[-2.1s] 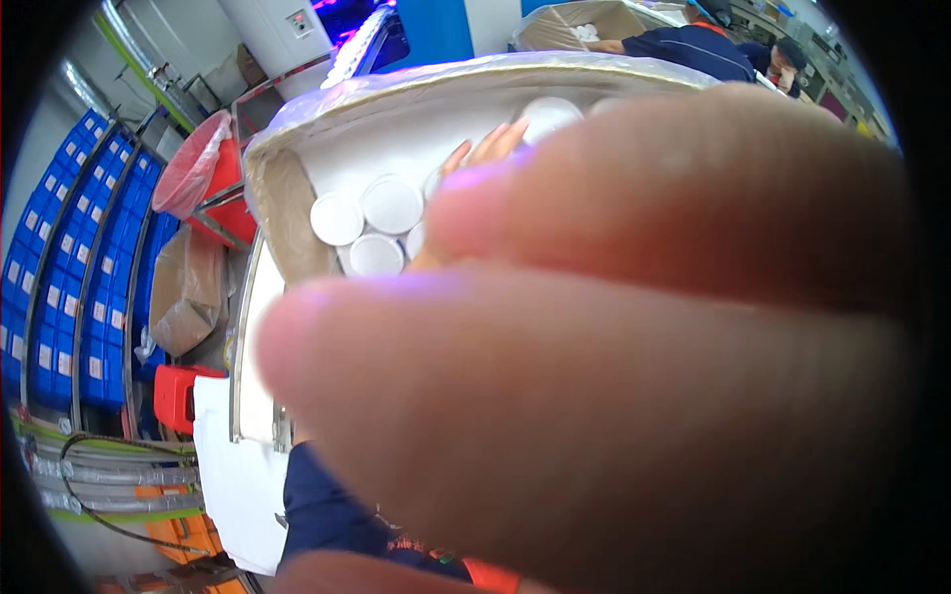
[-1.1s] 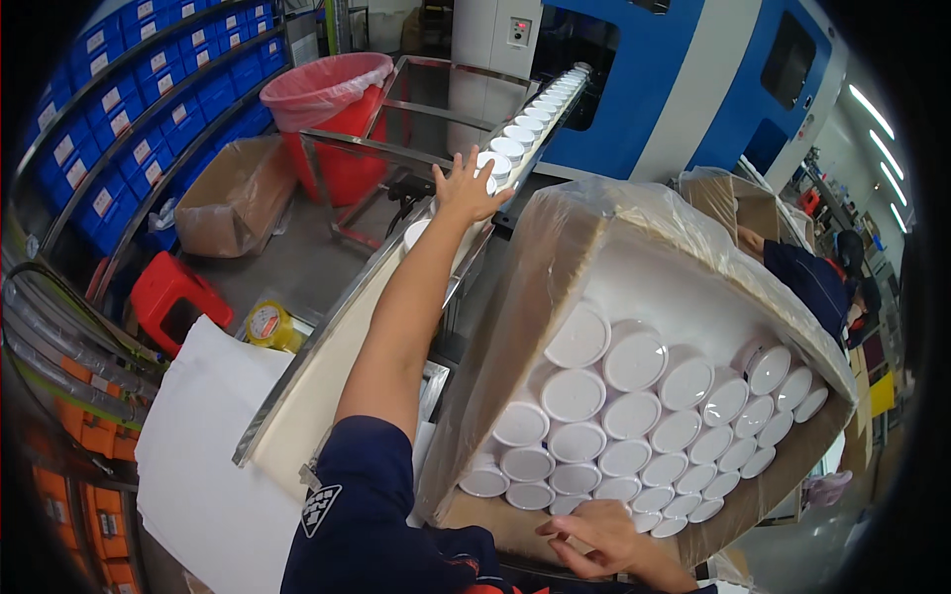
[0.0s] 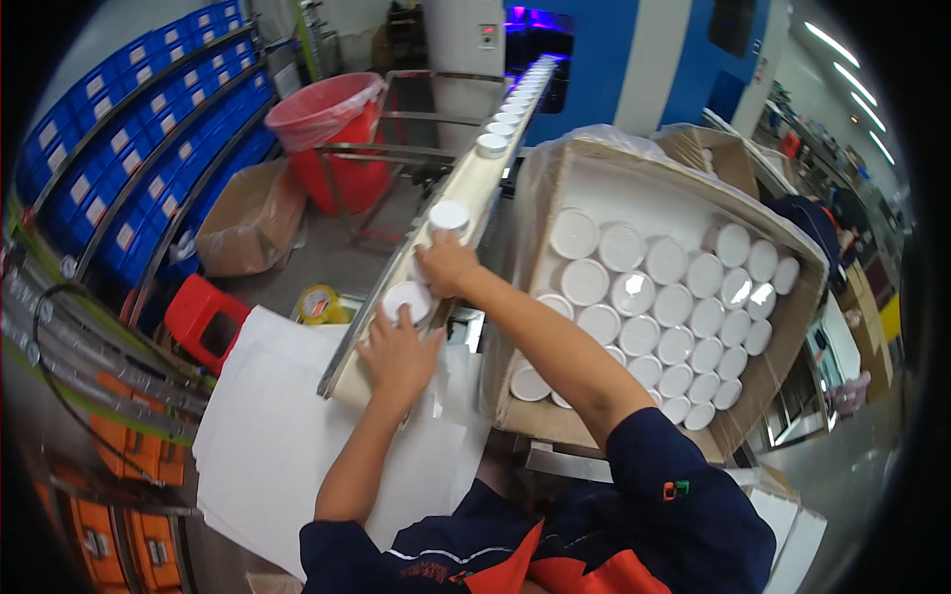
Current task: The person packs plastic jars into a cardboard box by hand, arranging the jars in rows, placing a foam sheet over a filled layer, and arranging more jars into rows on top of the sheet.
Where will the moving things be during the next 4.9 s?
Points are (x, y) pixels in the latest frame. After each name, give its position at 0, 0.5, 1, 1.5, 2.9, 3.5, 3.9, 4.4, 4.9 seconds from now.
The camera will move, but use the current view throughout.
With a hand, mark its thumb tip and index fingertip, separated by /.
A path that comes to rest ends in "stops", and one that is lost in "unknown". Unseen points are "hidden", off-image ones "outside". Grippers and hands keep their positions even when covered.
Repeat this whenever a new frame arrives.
white foam sheet: (290, 438) (290, 438) (290, 438) (290, 438) (330, 487) (332, 467) (257, 310) (610, 271) (675, 296)
white plastic jar: (406, 303) (431, 267) (659, 212) (618, 208) (667, 224) (667, 224) (667, 224) hidden hidden
white plastic jar: hidden (414, 317) (633, 190) (622, 221) (622, 221) (622, 221) (622, 221) hidden hidden
white plastic jar: (431, 267) (541, 233) (689, 224) (649, 216) (709, 244) (709, 244) (709, 244) hidden hidden
white plastic jar: (449, 220) (449, 220) (449, 220) (449, 220) (449, 220) (449, 220) (449, 220) (449, 220) (384, 317)
left hand: (432, 333)/(398, 302) (442, 308)/(402, 263) (623, 231)/(653, 194) (635, 260)/(646, 208) outside/(271, 592) (284, 589)/(291, 573) (329, 585)/(305, 572) (318, 444)/(292, 421) (414, 307)/(391, 284)
right hand: (434, 292)/(419, 251) (528, 269)/(581, 204) (667, 242)/(711, 207) (632, 238)/(653, 195) (434, 506)/(414, 498) (435, 512)/(433, 506) (500, 375)/(501, 358) (731, 379)/(731, 374) (763, 420)/(764, 421)

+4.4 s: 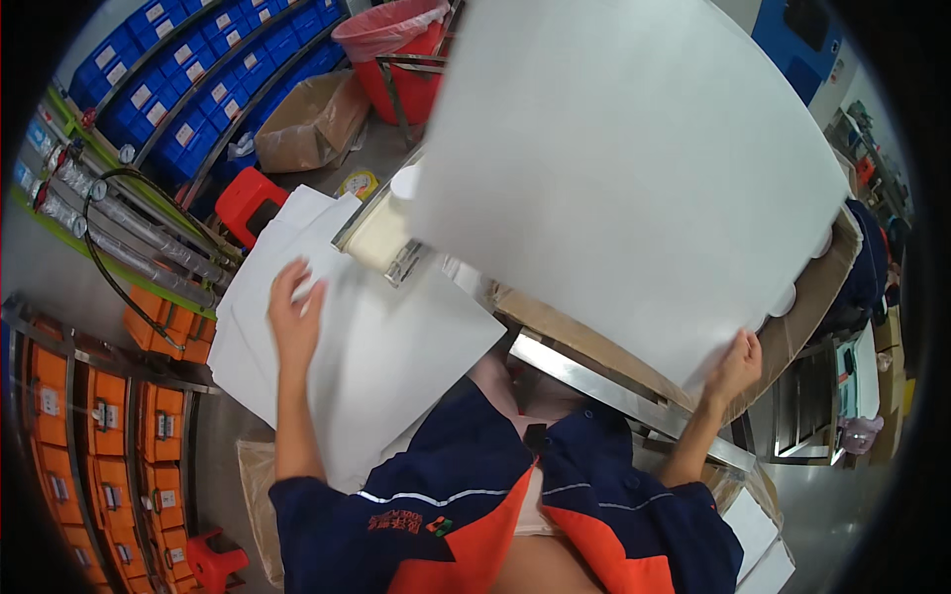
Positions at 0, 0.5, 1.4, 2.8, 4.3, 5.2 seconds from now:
white foam sheet: (624, 178) (696, 233) (686, 245) (671, 218) (684, 220) (671, 223)
white plastic jar: (406, 184) (404, 192) (437, 132) (542, 286) stops
white plastic jar: hidden (490, 103) (479, 115) (577, 301) stops
white plastic jar: hidden hidden hidden (499, 88) (499, 88) (545, 159)
white plastic jar: hidden hidden hidden (515, 79) (515, 79) (583, 147)
left hand: (318, 288)/(300, 265) (435, 188)/(418, 166) (484, 138)/(464, 105) (572, 272)/(581, 229) (575, 190)/(573, 156) (563, 199)/(529, 136)
right hand: (742, 333)/(743, 328) (769, 399)/(770, 402) (775, 388)/(779, 390) (651, 321)/(701, 273) (588, 131)/(590, 92) (631, 335)/(624, 327)

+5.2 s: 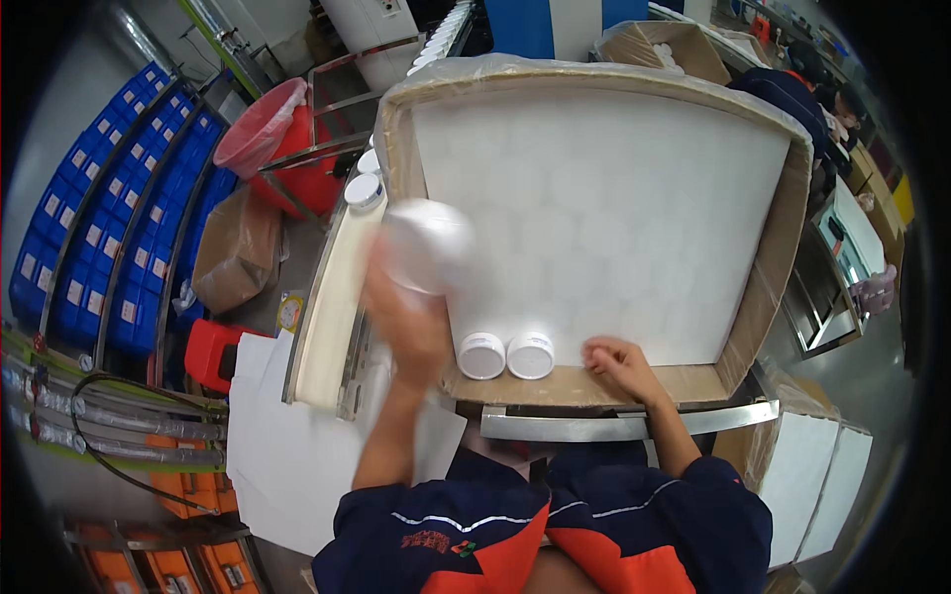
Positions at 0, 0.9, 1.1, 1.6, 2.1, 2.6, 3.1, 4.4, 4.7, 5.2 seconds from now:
white plastic jar: (409, 260) (570, 357) stops
white plastic jar: (434, 238) (613, 354) (611, 350) (614, 353) stops
white plastic jar: (364, 192) (364, 192) (364, 192) (341, 220) (593, 292) (662, 349) stops
white plastic jar: hidden (357, 183) (357, 183) (354, 195) (621, 285) (701, 354) stops
white plastic jar: hidden hidden hidden hidden hidden hidden hidden (554, 330) (604, 364) (623, 358)
white plastic jar: hidden hidden hidden hidden hidden hidden (364, 195) (488, 364) (497, 357) (516, 368)
left hand: (451, 285)/(384, 242) (451, 321)/(439, 297) (347, 236)/(306, 225) (363, 206)/(334, 195) (595, 327)/(561, 260) (679, 387)/(698, 345) (362, 254)/(350, 240) (514, 371)/(485, 322) (451, 337)/(485, 315) (459, 374)/(490, 336)
right hand: (597, 353)/(589, 346) (592, 373)/(623, 324) (593, 364)/(625, 321) (631, 349)/(650, 326) (731, 328)/(719, 323) (707, 356)/(722, 343) (692, 362)/(720, 344) (547, 368)/(558, 298) (597, 396)/(609, 354) (623, 378)/(642, 329)

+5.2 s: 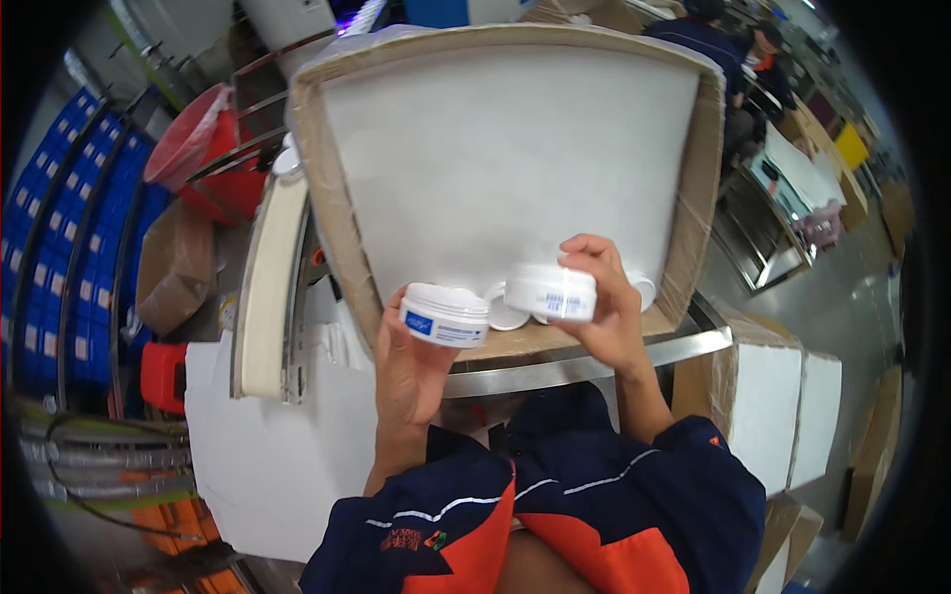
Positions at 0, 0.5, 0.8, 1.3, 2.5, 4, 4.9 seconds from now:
white plastic jar: (551, 293) (647, 252) (647, 251) (654, 255) stops
white plastic jar: (444, 315) (488, 313) (489, 311) (472, 320) (465, 330) (612, 252) (618, 258)
left hand: (384, 321)/(414, 287) (429, 310)/(470, 284) (447, 322)/(469, 279) (482, 353)/(435, 285) (497, 359)/(430, 317) (622, 276)/(618, 229) (263, 246)/(230, 244)
right hand: (553, 311)/(563, 257) (646, 261)/(667, 241) (651, 257)/(675, 232) (632, 262)/(661, 227) (501, 348)/(497, 303) (634, 309)/(665, 285) (554, 322)/(561, 302)

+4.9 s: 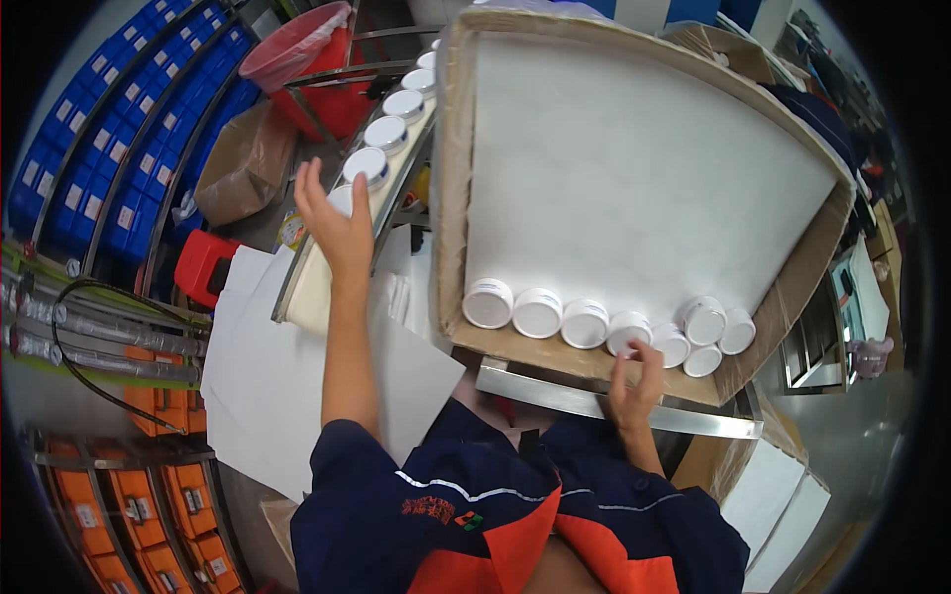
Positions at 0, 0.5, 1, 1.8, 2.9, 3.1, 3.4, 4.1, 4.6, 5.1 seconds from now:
white plastic jar: (366, 168) (341, 171) (647, 291) (662, 302) stops
white plastic jar: (343, 202) (323, 206) (582, 275) (616, 294) stops
white plastic jar: hidden hidden (404, 128) (404, 128) (542, 254) (561, 281) stops
white plastic jar: hidden hidden (386, 161) (386, 161) (472, 237) (497, 259) (507, 264) stops
white plastic jar: hidden hidden hidden hidden (372, 140) (372, 140) (372, 140) (372, 140) (354, 155) (514, 314)
white plastic jar: hidden hidden hidden hidden (392, 111) (392, 111) (392, 111) (392, 111) (371, 127) (581, 311)
left hand: (358, 179)/(321, 166) (369, 187)/(322, 160) (632, 328)/(651, 263) (524, 233)/(495, 178) (523, 295)/(531, 221) (545, 318)/(575, 260) (559, 330)/(575, 261) (376, 131)/(343, 106) (382, 144)/(354, 129) (552, 344)/(541, 286)
right hand: (622, 356)/(637, 341) (526, 312)/(528, 295) (718, 339)/(724, 328) (639, 308)/(670, 276) (602, 271)/(621, 241) (611, 292)/(631, 263) (587, 309)/(611, 279) (514, 354)/(514, 326) (517, 353)/(513, 330) (575, 327)/(597, 264)

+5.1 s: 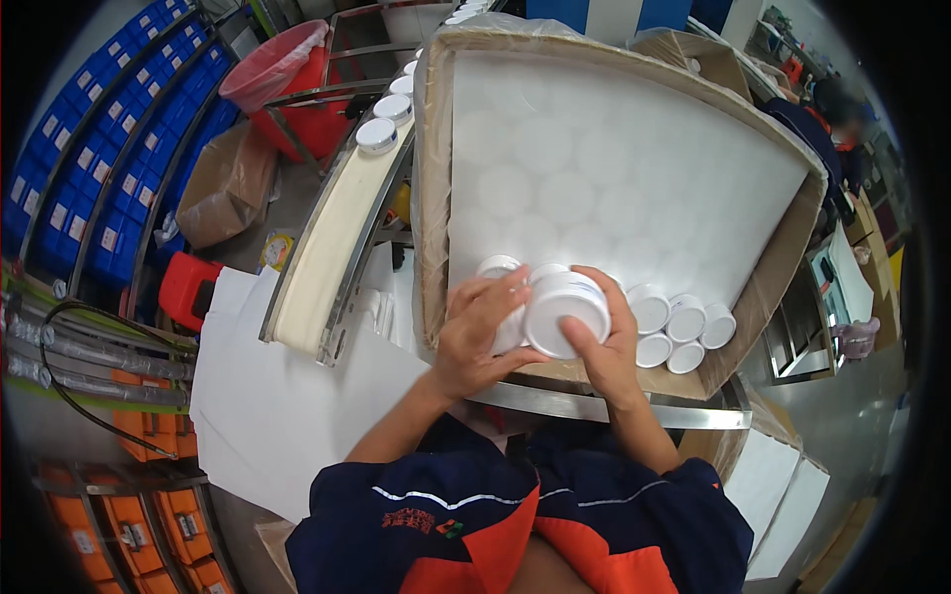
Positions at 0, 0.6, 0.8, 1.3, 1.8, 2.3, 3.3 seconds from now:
white plastic jar: (502, 319) (490, 313) (482, 317) (476, 216) (468, 239) stops
white plastic jar: (566, 313) (575, 321) (572, 317) (552, 241) (533, 245) (521, 237) (530, 245)
white plastic jar: (376, 135) (376, 135) (376, 135) (376, 135) (376, 135) (376, 135) (596, 237)
white plastic jar: (392, 108) (392, 108) (392, 108) (392, 108) (392, 108) (392, 108) (660, 254)
left hand: (539, 347)/(527, 292) (435, 304)/(473, 285) (434, 320)/(460, 284) (502, 246)/(493, 202) (511, 245)/(500, 191) (361, 157)/(305, 143) (633, 284)/(655, 227)
right hand: (561, 330)/(579, 269) (571, 353)/(592, 303) (574, 349)/(591, 297) (560, 249)/(576, 219) (522, 242)/(535, 201) (479, 258)/(473, 214) (709, 270)/(720, 250)

